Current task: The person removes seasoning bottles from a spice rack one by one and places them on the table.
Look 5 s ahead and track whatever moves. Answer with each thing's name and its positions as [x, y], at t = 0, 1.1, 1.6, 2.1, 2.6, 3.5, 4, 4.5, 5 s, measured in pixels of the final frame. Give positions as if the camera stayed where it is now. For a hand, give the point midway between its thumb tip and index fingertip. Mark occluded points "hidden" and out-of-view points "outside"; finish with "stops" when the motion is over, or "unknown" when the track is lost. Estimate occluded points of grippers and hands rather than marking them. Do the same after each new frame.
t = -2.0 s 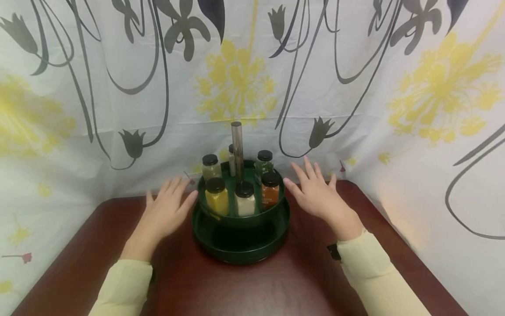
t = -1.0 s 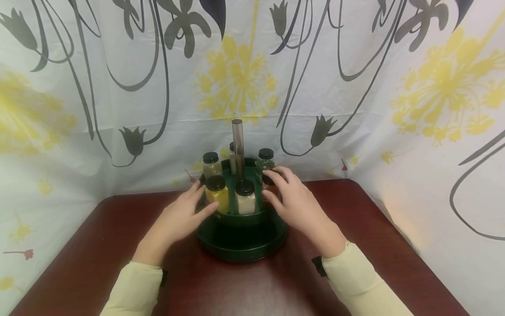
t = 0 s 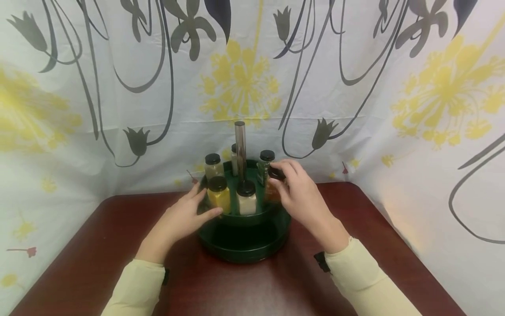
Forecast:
orange spice jar: [274, 185] [284, 209] [287, 237] [293, 255] [294, 266] stops
right hand: [274, 173] [282, 196] [285, 224] [291, 243] [293, 256] [277, 227] [251, 187] [243, 180] [244, 190]

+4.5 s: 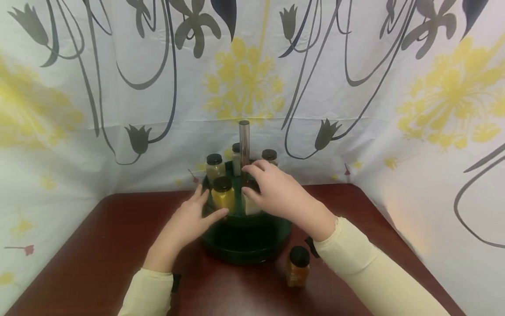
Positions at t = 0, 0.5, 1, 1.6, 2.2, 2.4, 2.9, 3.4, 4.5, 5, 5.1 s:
cream powder jar: [251, 199] [250, 199] [254, 197] [259, 198] [260, 227] [261, 237] [266, 263] [269, 272] stops
right hand: [247, 180] [248, 190] [252, 187] [256, 184] [257, 213] [257, 223] [263, 251] [269, 264] [271, 234] [279, 202] [278, 193]

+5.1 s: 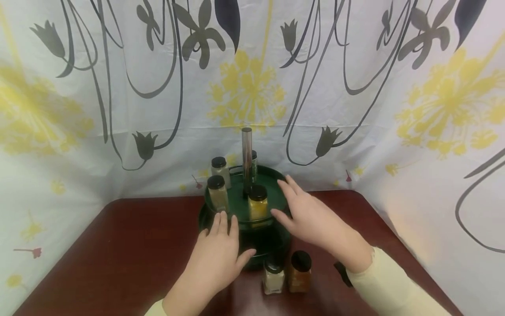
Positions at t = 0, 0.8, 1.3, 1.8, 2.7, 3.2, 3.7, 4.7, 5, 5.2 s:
yellow spice jar: [258, 204] [254, 207] [252, 208] [253, 208] [253, 201] [257, 200] [256, 213] [256, 239] [256, 248] [257, 248]
left hand: [250, 233] [224, 212] [220, 210] stops
right hand: [279, 197] [254, 198] [253, 201] [254, 202] [255, 192] [260, 190] [259, 202] [252, 229] [251, 240] [252, 242]

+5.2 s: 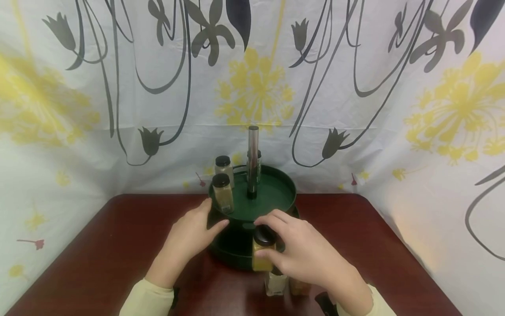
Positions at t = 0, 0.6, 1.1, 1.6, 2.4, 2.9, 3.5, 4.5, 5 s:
yellow spice jar: [264, 248] [253, 262] [244, 283] [247, 286] stops
tan spice jar: [223, 191] [223, 191] [223, 191] [223, 191] [223, 191] [223, 191] [223, 191] [223, 191] [263, 202]
left hand: [224, 209] [224, 209] [223, 209] [223, 209] [226, 212] [237, 222] [237, 224] [246, 235] [245, 236]
right hand: [258, 242] [245, 254] [242, 274] [243, 277] [256, 242] [262, 238] [268, 238] [257, 204] [261, 195]

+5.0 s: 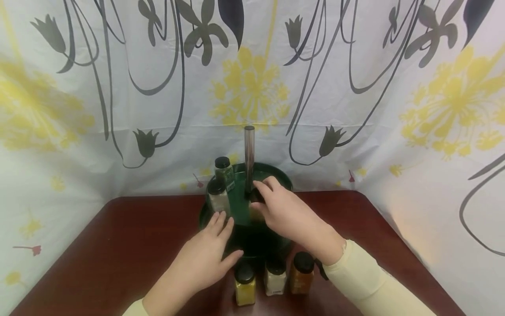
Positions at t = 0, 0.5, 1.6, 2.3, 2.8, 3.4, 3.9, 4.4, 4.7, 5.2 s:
tan spice jar: [256, 205] [262, 199] [234, 250] [221, 270] [224, 266] [214, 275] [212, 284] [216, 294] stops
left hand: [243, 236] [242, 235] [234, 232] [231, 231] [231, 230] [224, 232] [229, 228] [228, 227] [226, 228] [242, 235]
right hand: [258, 195] [265, 183] [236, 228] [217, 251] [219, 252] [211, 263] [208, 268] [210, 272] [214, 262] [239, 248]

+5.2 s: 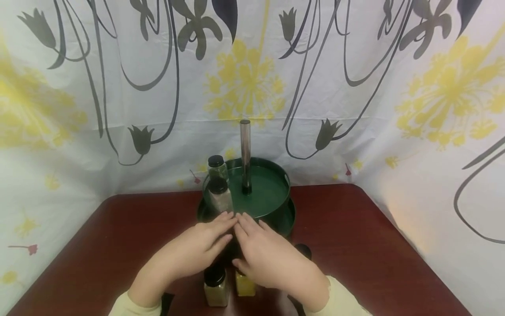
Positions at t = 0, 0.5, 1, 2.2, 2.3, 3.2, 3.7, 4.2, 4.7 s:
greyish-white seasoning jar: [220, 196] [220, 196] [220, 196] [256, 199] [256, 199] [262, 193] [251, 195] [227, 227] [216, 237]
left hand: [239, 229] [227, 226] stops
right hand: [236, 242] [260, 228] [272, 208] [261, 190] [261, 191] [271, 182] [259, 182] [230, 212] [220, 224]

